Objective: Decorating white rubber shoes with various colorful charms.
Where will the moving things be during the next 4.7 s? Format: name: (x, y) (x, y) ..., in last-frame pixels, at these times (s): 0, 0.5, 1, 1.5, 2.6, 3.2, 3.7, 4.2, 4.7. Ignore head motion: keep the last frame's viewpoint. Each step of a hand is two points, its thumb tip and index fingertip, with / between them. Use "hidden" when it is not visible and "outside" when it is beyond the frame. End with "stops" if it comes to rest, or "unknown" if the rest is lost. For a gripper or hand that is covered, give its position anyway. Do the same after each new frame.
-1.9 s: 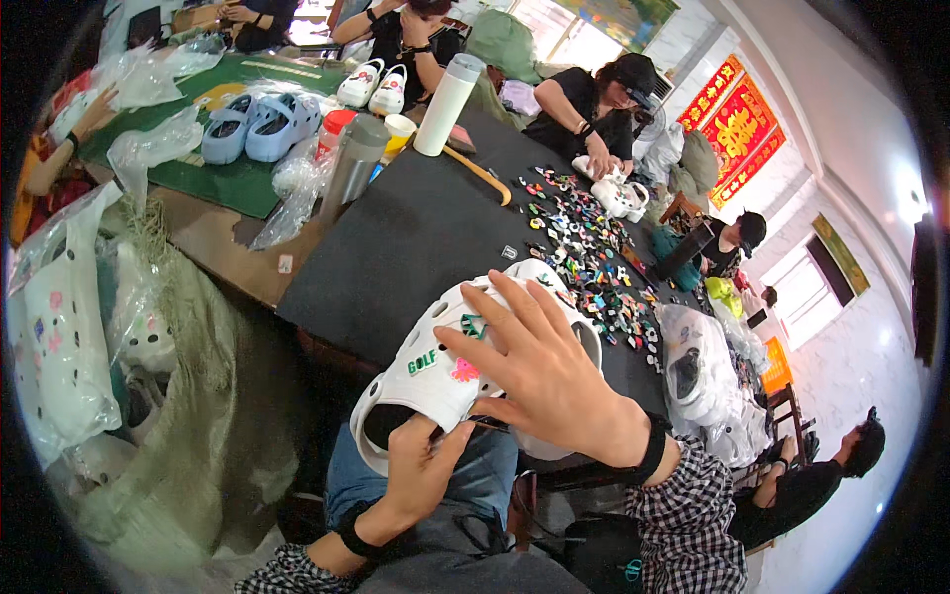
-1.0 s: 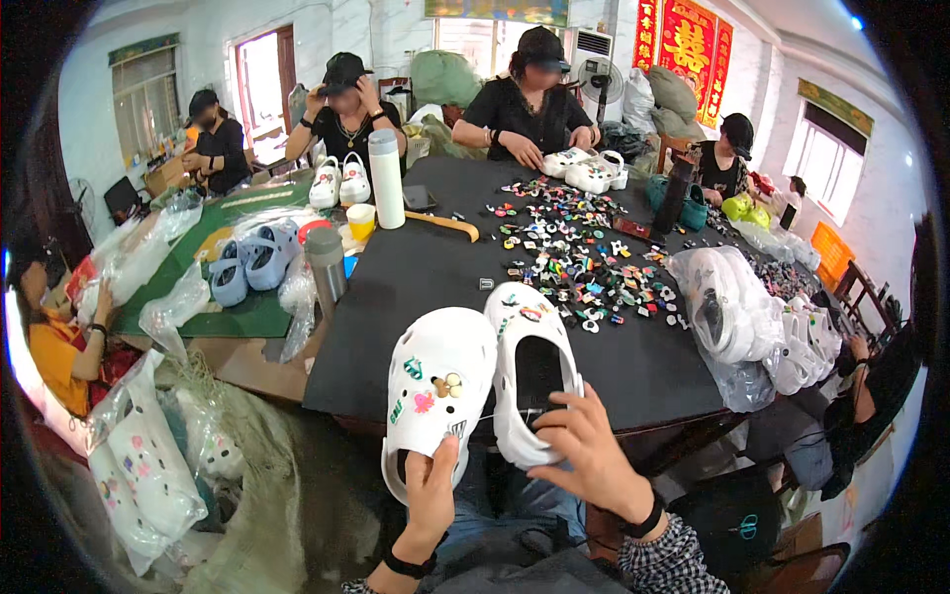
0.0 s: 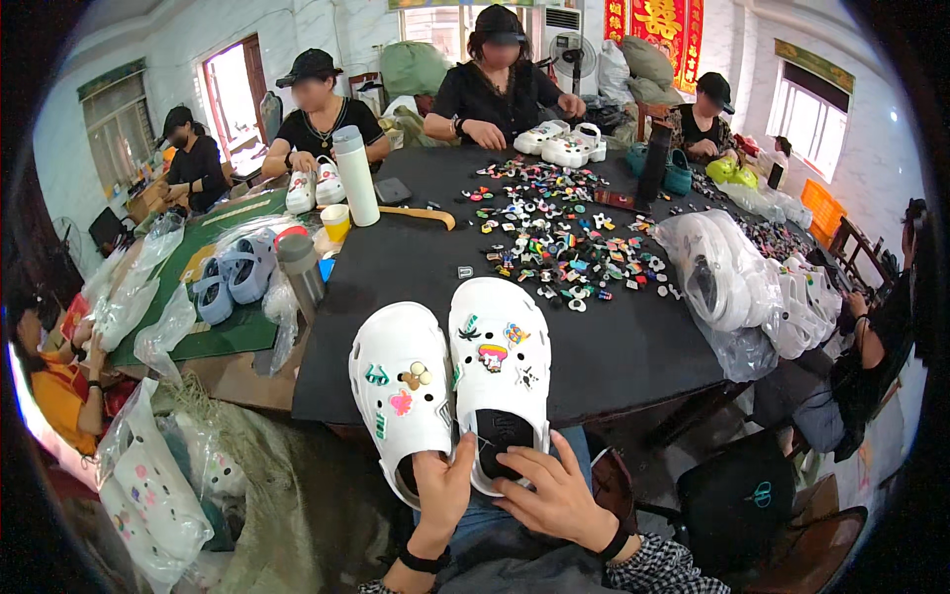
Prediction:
pair of white clogs with golf and rainbow charms: (453, 386) (458, 381) (459, 383) (454, 380) (452, 380) (462, 390) (339, 413) (248, 414) (211, 309)
left hand: (470, 434)/(460, 420) (471, 440)/(464, 424) (458, 451)/(450, 431) (461, 448)/(439, 409) (477, 480)/(451, 440) (400, 482)/(407, 456) (276, 514)/(258, 485) (223, 491)/(202, 472) (241, 464)/(242, 451)
right hand: (503, 503)/(499, 487) (481, 458)/(479, 423) (489, 452)/(473, 424) (482, 466)/(484, 440) (452, 448)/(473, 438) (473, 444)/(492, 439) (359, 420)/(361, 402) (229, 377)/(246, 378) (207, 347)/(202, 343)

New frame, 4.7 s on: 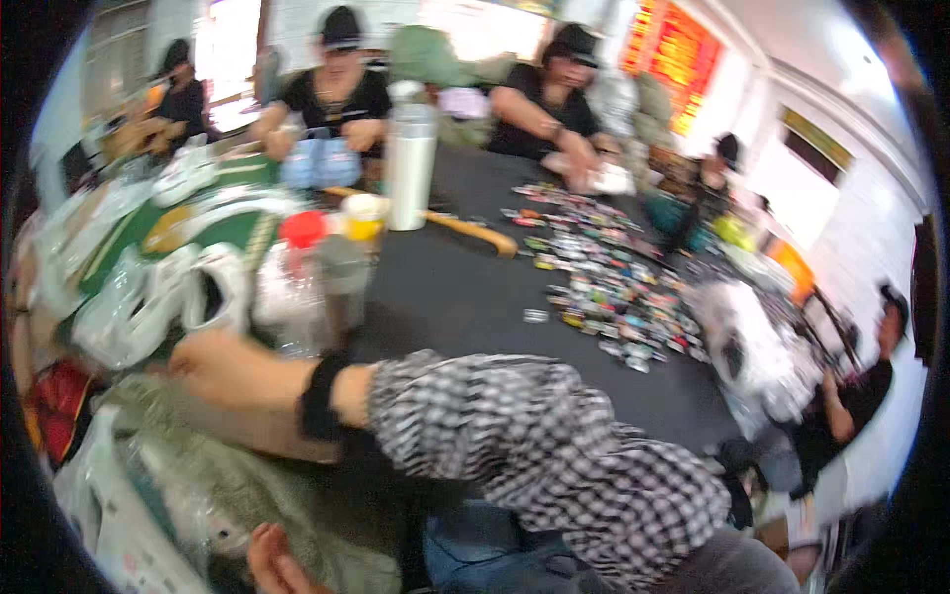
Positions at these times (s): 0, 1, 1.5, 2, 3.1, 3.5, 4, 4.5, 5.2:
pair of white clogs with blue flower and strawberry charms: (742, 345) (742, 345) (766, 345) (804, 375) (566, 364) (720, 407) (529, 367) (546, 371) (566, 393)
clear plastic bag: (742, 353) (742, 353) (774, 358) (830, 374) (604, 388) (768, 441) (570, 419) (601, 416) (620, 434)
left hand: (279, 557)/(271, 533) (538, 542)/(549, 525) (533, 540)/(538, 527) (569, 537)/(572, 511) (561, 446)/(518, 399) (791, 428)/(795, 365) (513, 452)/(490, 408) (529, 468)/(503, 429) (536, 526)/(538, 494)
right hand: (197, 375)/(186, 364) (779, 376)/(769, 375) (821, 331)/(818, 320) (884, 355)/(887, 336) (695, 529)/(699, 504) (694, 536)/(701, 516) (658, 505)/(657, 489) (616, 423)/(616, 383) (632, 446)/(628, 389)

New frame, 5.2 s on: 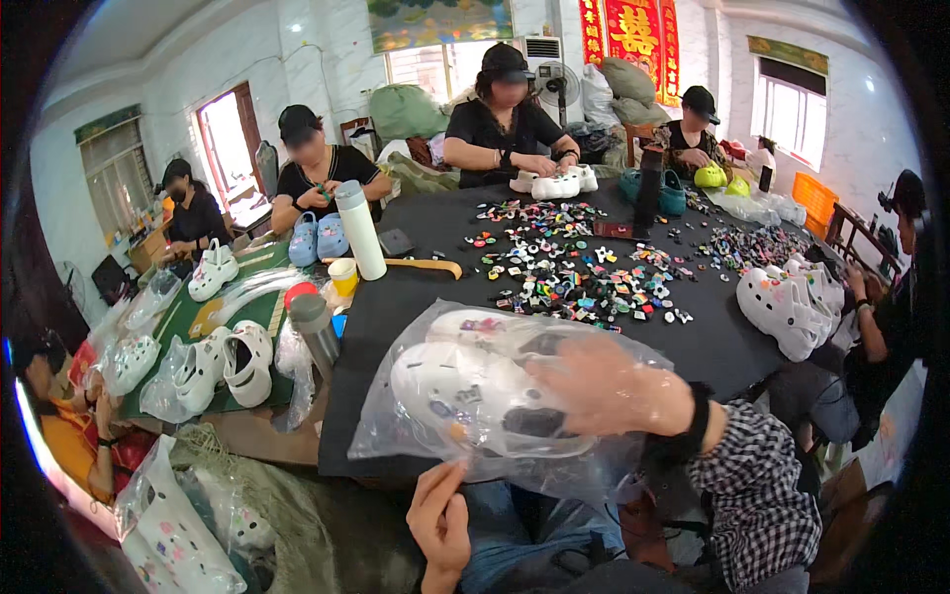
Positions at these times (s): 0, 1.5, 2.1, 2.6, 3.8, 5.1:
pair of white clogs with blue flower and strawberry charms: (490, 379) (632, 375) (637, 377) (639, 377) (483, 373) (472, 369)
clear plastic bag: (497, 401) (482, 445) (464, 450) (188, 306) (179, 375) (179, 375)
left hand: (453, 494)/(450, 464) (362, 472)/(342, 437) (376, 461)/(376, 451) (157, 356)/(142, 360) (516, 479)/(457, 431) (466, 466)/(436, 442)
right hand: (561, 420)/(541, 365) (695, 381)/(696, 360) (697, 391)/(697, 374) (701, 387)/(698, 371) (525, 425)/(527, 406) (562, 440)/(527, 406)

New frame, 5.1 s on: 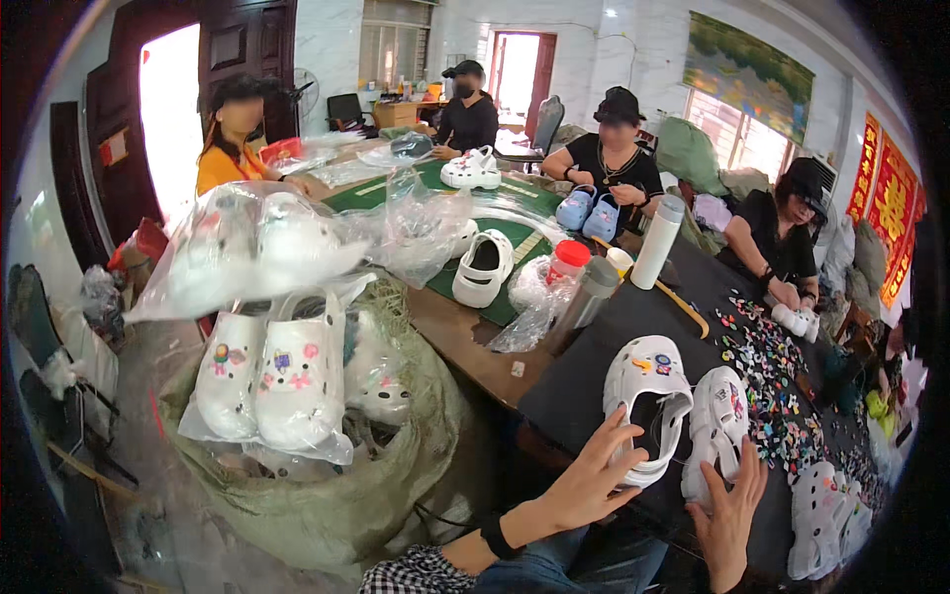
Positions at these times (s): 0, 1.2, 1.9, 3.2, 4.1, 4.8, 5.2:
bagged pair of white clogs with round colorful charms: (249, 245) (275, 296) (611, 326) (778, 313) (797, 323) stops
left hand: (636, 486)/(643, 452) (381, 425)/(370, 402) (504, 404)/(550, 382) (587, 405)/(592, 391) (629, 408)/(629, 398) (742, 551)/(757, 545) (764, 553)/(768, 510)
right hand: (699, 514)/(711, 471) (302, 324)/(288, 284) (671, 458)/(666, 429) (793, 324)/(798, 299) unknown

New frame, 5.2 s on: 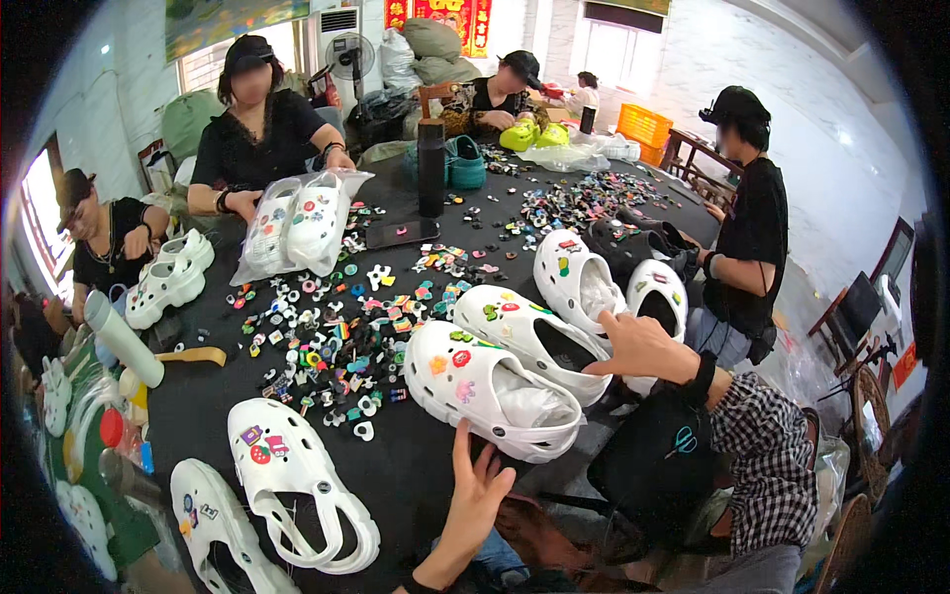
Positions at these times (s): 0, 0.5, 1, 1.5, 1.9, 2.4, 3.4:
bunch of white clogs with fruit and flower charms: (542, 342) (489, 365) (464, 351) (430, 347) (422, 338) (477, 200) (60, 446)
left hand: (511, 472)/(462, 422) (463, 480)/(401, 431) (457, 496)/(422, 449) (491, 501)/(469, 460) (485, 488)/(463, 446) outside (244, 564)/(220, 546)
right hand: (591, 371)/(610, 326) (551, 405)/(551, 357) (474, 500)/(493, 391) (494, 480)/(481, 389) (506, 404)/(504, 350) (571, 291)/(555, 274) unknown

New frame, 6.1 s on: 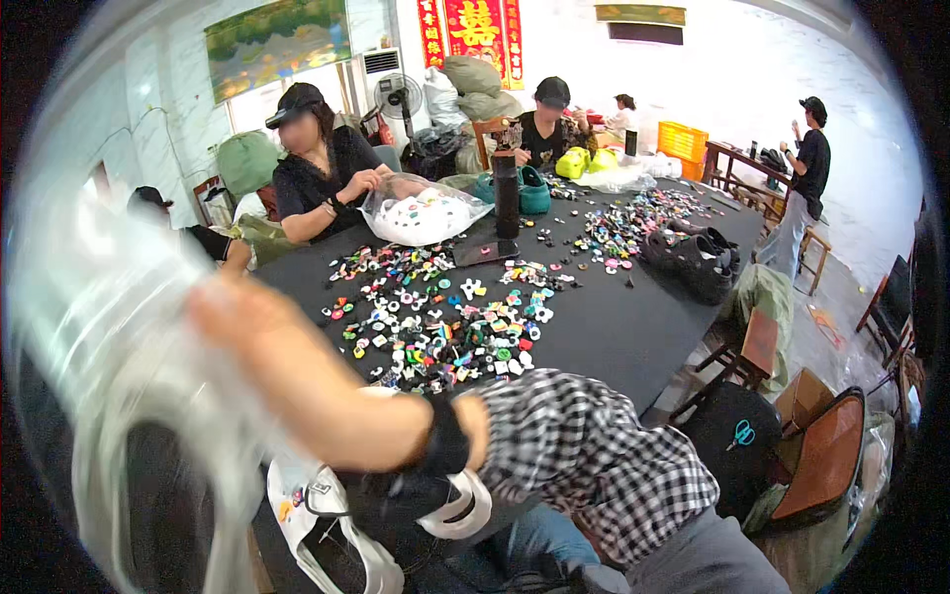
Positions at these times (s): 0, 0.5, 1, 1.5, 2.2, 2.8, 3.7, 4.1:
bagged pair of white clogs with pink charms: (141, 401) (337, 192) (381, 255) stops
left hand: outside outside/(333, 575) (360, 588)/(349, 565) outside/(332, 577) outside outside outside outside
right hand: (205, 316)/(187, 305) (416, 206)/(405, 199) (425, 268)/(420, 275) (415, 221)/(405, 216) outside outside unknown

